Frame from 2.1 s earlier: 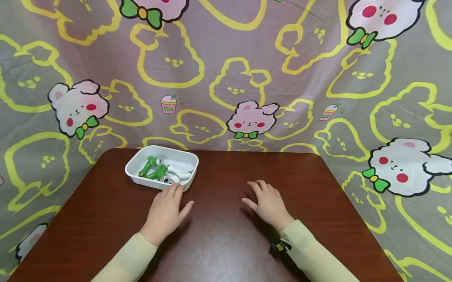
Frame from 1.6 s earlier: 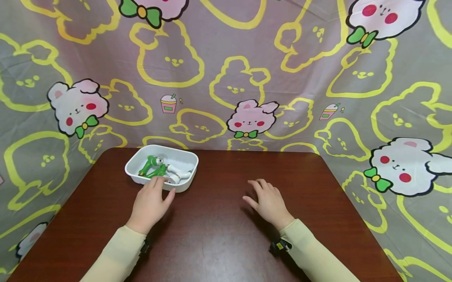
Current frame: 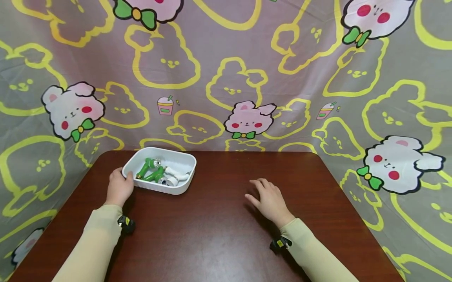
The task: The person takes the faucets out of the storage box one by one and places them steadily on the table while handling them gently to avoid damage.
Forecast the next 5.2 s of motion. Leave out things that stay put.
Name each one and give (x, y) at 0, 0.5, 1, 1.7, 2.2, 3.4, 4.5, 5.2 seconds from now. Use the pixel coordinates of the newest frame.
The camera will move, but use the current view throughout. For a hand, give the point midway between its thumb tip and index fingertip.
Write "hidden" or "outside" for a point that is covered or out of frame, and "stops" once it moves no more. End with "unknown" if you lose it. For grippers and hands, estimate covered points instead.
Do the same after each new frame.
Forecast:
white plastic storage box: (159, 170) (159, 170) (160, 171) (166, 171) (170, 172) (183, 172) (194, 173) (200, 172)
left hand: (124, 171) (122, 170) (122, 171) (128, 174) (134, 176) (149, 179) (162, 180) (168, 181)
right hand: (247, 189) (248, 188) (248, 188) (250, 180) (248, 177) (232, 176) stops

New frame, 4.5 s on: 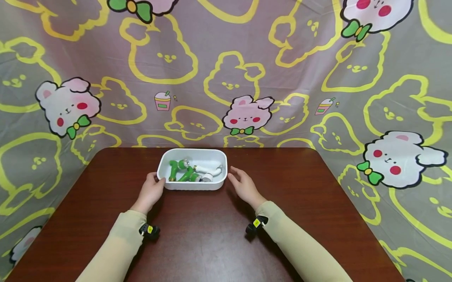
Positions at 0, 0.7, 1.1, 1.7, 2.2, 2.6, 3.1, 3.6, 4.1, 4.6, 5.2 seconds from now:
white plastic storage box: (192, 169) (198, 169) (199, 169) (200, 169) (202, 170) (204, 170) (206, 171) (209, 172) (210, 173) (212, 175) (214, 177)
left hand: (159, 177) (166, 178) (166, 178) (166, 178) (170, 179) (173, 179) (175, 181) (176, 182) (179, 184) (181, 187) (181, 189)
right hand: (229, 171) (230, 170) (231, 170) (231, 170) (233, 170) (235, 171) (238, 172) (240, 173) (243, 175) (245, 177) (246, 179)

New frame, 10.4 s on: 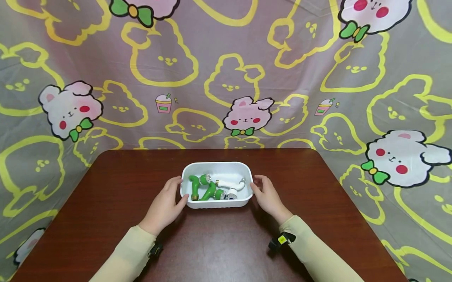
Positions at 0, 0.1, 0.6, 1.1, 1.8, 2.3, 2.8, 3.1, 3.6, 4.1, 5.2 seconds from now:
right hand: (253, 181) (252, 181) (252, 178) (252, 177) (249, 172) (234, 169) (224, 166) (220, 165) (211, 169) (205, 174) (203, 181)

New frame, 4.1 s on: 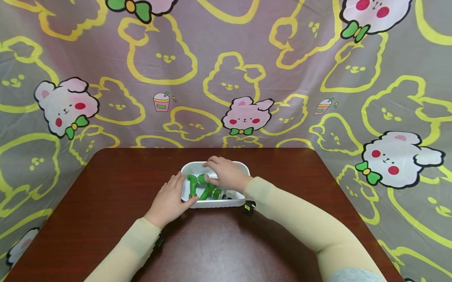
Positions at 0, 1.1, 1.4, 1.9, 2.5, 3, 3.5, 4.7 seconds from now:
green faucet: (194, 182) (194, 182) (195, 181) (195, 181) (195, 181) (198, 179) (203, 173) (239, 153)
right hand: (204, 174) (201, 180) (201, 181) (200, 181) (200, 182) (201, 179) (206, 173) (246, 155)

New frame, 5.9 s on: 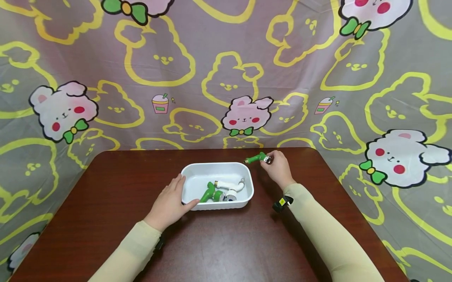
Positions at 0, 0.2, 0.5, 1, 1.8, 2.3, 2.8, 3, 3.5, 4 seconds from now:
green faucet: (260, 157) (259, 160) (259, 162) (258, 163) stops
right hand: (264, 160) (263, 162) (263, 164) (262, 166) (261, 167) (262, 169) (263, 171) (263, 172) (263, 172) (264, 165)

